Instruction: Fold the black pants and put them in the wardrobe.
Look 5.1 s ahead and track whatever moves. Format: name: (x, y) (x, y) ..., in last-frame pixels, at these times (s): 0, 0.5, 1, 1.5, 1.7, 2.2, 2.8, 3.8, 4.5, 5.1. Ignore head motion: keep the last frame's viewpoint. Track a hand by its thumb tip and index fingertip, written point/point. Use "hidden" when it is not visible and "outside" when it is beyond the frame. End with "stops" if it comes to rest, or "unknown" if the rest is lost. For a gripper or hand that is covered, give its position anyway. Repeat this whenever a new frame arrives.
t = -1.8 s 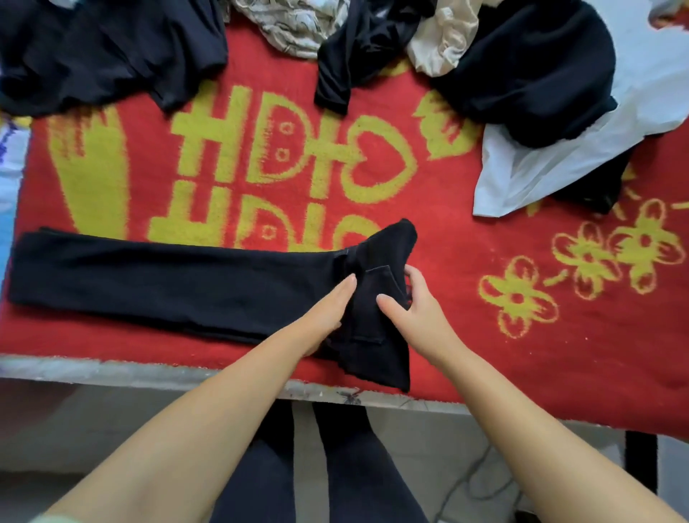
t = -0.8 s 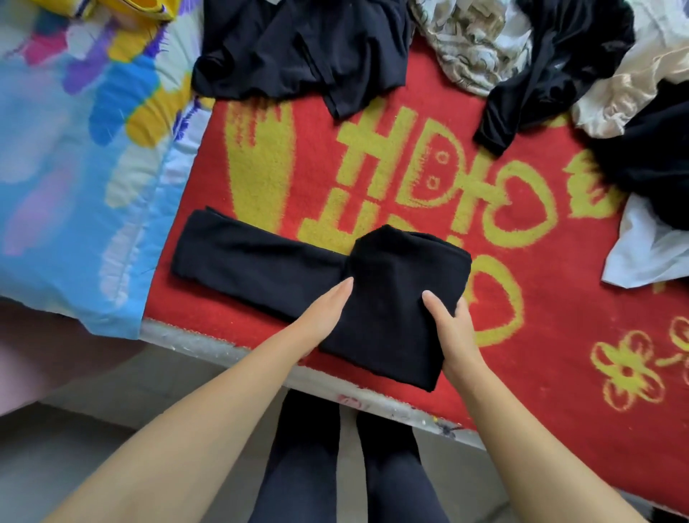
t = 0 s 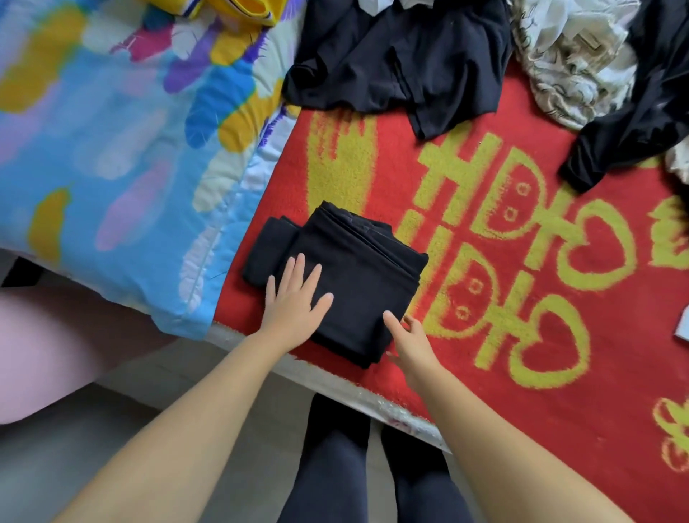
black pants: (344, 278) (326, 265) (227, 202) (213, 199) (210, 191) (253, 252) outside outside outside outside
left hand: (327, 292)/(315, 260) (292, 248)/(303, 245) (144, 208)/(133, 199) (271, 271)/(243, 232) (264, 266)/(242, 224) (256, 308)/(234, 268) outside outside outside (39, 459)/(1, 453)
right hand: (381, 313)/(400, 311) (341, 263)/(347, 253) (262, 299)/(230, 250) (301, 230)/(247, 207) (284, 220)/(240, 203) (306, 264)/(261, 253) outside outside outside (45, 440)/(1, 447)

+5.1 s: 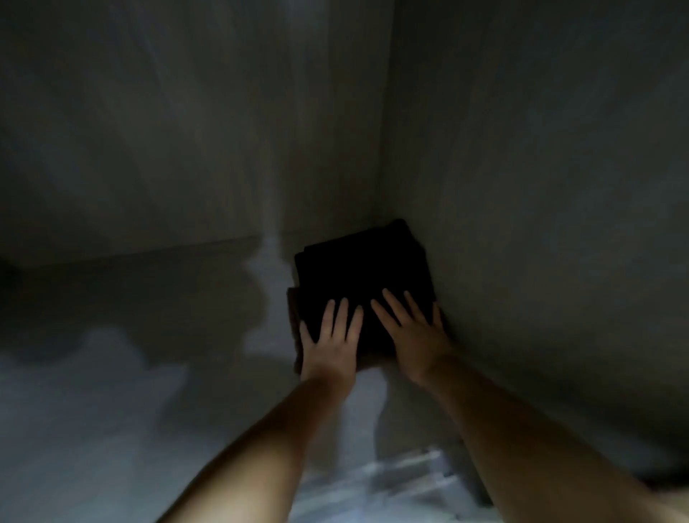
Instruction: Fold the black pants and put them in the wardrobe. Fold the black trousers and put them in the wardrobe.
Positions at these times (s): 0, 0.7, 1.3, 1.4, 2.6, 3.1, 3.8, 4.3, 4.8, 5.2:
black pants: (364, 283) (448, 175) (448, 175) (448, 175) hidden hidden hidden hidden hidden hidden

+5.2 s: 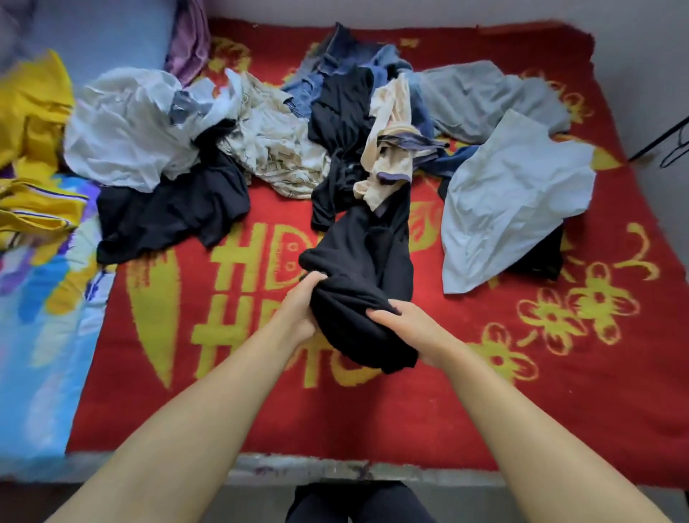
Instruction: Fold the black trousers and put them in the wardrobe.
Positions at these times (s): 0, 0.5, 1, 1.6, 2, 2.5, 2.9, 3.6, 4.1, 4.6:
black studded garment: (364, 286) (361, 279) (377, 264) (367, 241) (356, 229) (346, 157) (368, 188) (304, 166) (346, 236) (287, 247)
left hand: (329, 276)/(340, 277) (333, 194)/(363, 170) (365, 183)/(388, 190) (342, 140)/(403, 60) (367, 37)/(360, 71) (217, 58)/(208, 61) unknown
right hand: (366, 313)/(361, 320) (439, 137)/(385, 156) (422, 141)/(397, 133) (376, 148)/(332, 149) (435, 95)/(429, 95) outside outside outside/(424, 40) (307, 32)/outside (347, 108)/(314, 40)

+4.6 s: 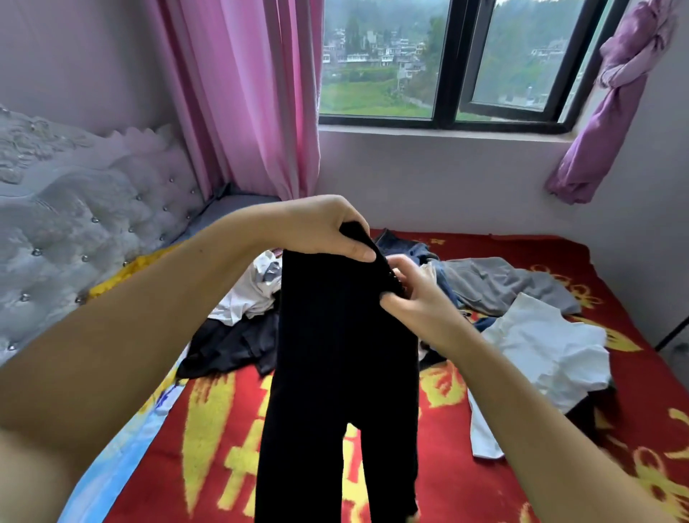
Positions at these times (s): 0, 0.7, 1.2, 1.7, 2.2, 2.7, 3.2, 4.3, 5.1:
black studded garment: (339, 361) (315, 354) (322, 353) (347, 336) (332, 342) (333, 330) (324, 305) (343, 303) (342, 305)
left hand: (374, 254)/(361, 258) (340, 285)/(340, 274) (291, 259)/(301, 252) (310, 229)/(340, 238) (280, 213)/(319, 208) (286, 198)/(323, 190) (292, 184)/(328, 184) (310, 180)/(355, 182) (295, 193)/(304, 189)
right hand: (378, 295)/(368, 274) (363, 408)/(354, 403) (420, 351)/(419, 359) (375, 400)/(371, 397) (353, 365)/(355, 373) (308, 449)/(309, 455) (316, 366)/(314, 338) (343, 360)/(339, 360) (449, 368)/(461, 375)

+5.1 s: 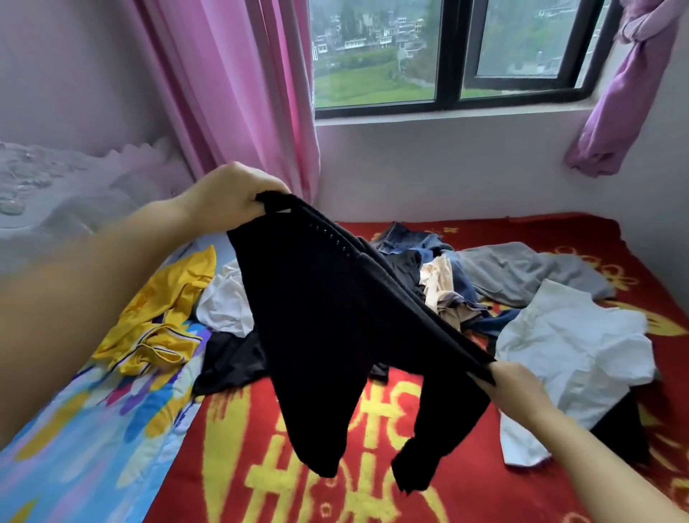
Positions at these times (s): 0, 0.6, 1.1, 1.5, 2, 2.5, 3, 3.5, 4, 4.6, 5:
black studded garment: (344, 318) (375, 304) (338, 455) (333, 454) (354, 467) (357, 478) (360, 476) (361, 472) (341, 433) (338, 440) (330, 423)
left hand: (278, 203)/(288, 198) (252, 281)/(264, 274) outside outside/(380, 475) outside outside/(345, 522) outside outside/(373, 520) (347, 513)/(353, 508) (270, 511)/(254, 510) (282, 478)/(295, 480)
right hand: (469, 374)/(483, 380) (509, 338)/(506, 316) outside/(429, 508) (435, 510)/(417, 495) (514, 502)/(486, 476) (497, 494)/(516, 477) outside/(558, 515) (534, 468)/(538, 478) (382, 360)/(386, 351) (345, 468)/(350, 445) (326, 481)/(328, 468)

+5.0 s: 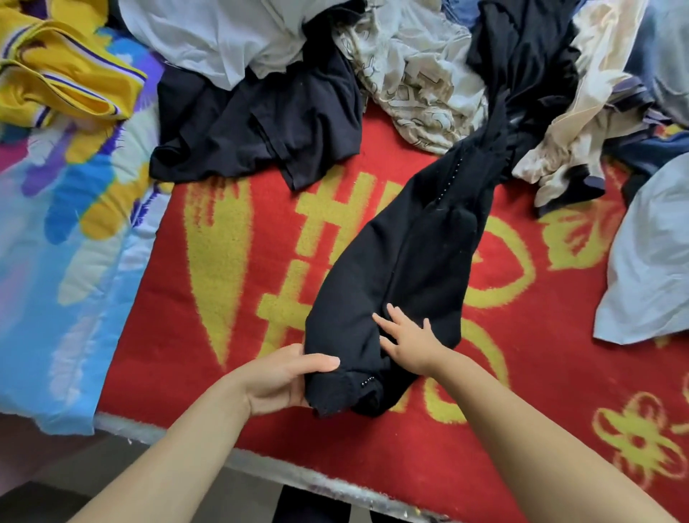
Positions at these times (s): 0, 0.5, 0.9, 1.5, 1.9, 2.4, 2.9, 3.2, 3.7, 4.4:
black studded garment: (398, 275) (437, 243) (422, 259) (414, 275) (400, 315) (421, 286) (409, 282) (410, 281) (414, 267) outside
left hand: (343, 366)/(357, 361) (396, 225)/(392, 200) (363, 241)/(365, 251) (354, 339)/(388, 292) (350, 359)/(372, 355) (407, 245)/(414, 213) (394, 277)/(386, 244) (373, 346)/(392, 294) (370, 288)/(393, 250) outside
right hand: (375, 334)/(373, 313) (414, 322)/(434, 279) (463, 301)/(451, 270) (423, 349)/(419, 295) (438, 373)/(398, 343) (446, 261)/(451, 233) (415, 291)/(426, 264) (403, 358)/(408, 298) (439, 302)/(424, 259) outside/(252, 518)

